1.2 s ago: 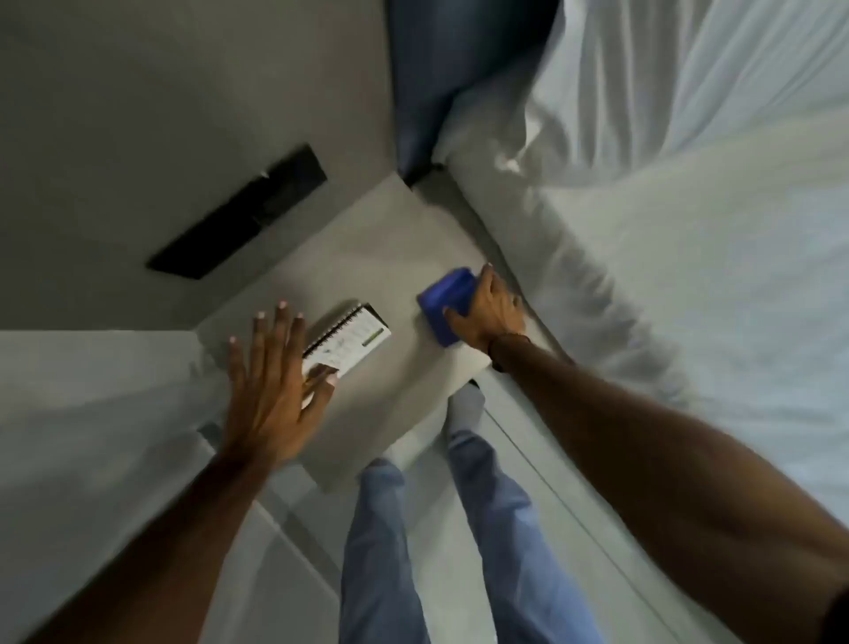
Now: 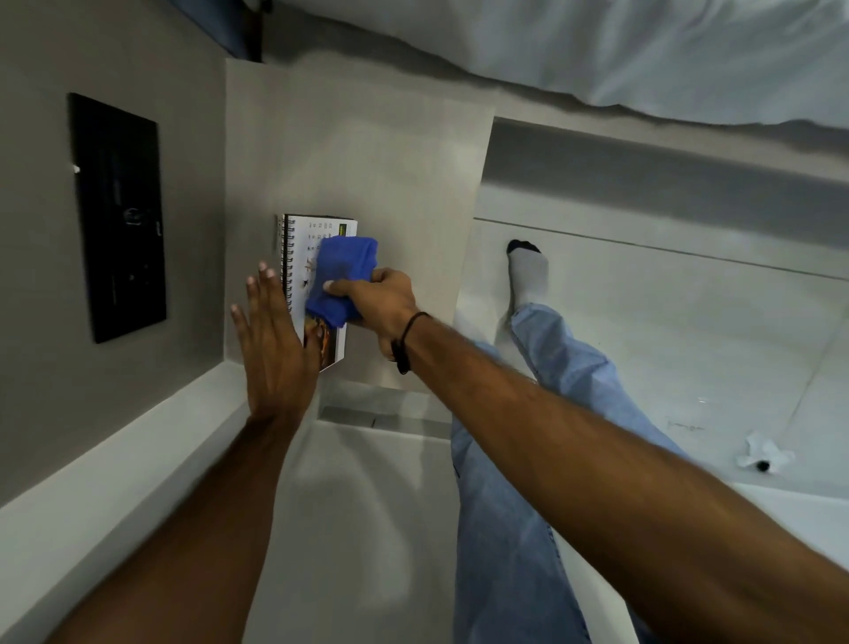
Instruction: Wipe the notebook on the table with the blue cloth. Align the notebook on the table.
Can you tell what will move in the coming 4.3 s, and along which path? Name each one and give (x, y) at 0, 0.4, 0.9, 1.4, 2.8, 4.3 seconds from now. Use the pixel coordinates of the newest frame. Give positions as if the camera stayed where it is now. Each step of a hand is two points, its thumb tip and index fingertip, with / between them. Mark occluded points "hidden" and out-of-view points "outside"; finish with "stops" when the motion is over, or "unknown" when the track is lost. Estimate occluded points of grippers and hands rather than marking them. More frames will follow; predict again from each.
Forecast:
blue cloth: (341, 277) (334, 274) (331, 244) (336, 271) (352, 265) (387, 186)
right hand: (324, 287)/(352, 282) (319, 289)/(350, 273) (315, 262)/(334, 254) (321, 279)/(346, 266) (344, 281)/(359, 263) (398, 185)/(389, 178)

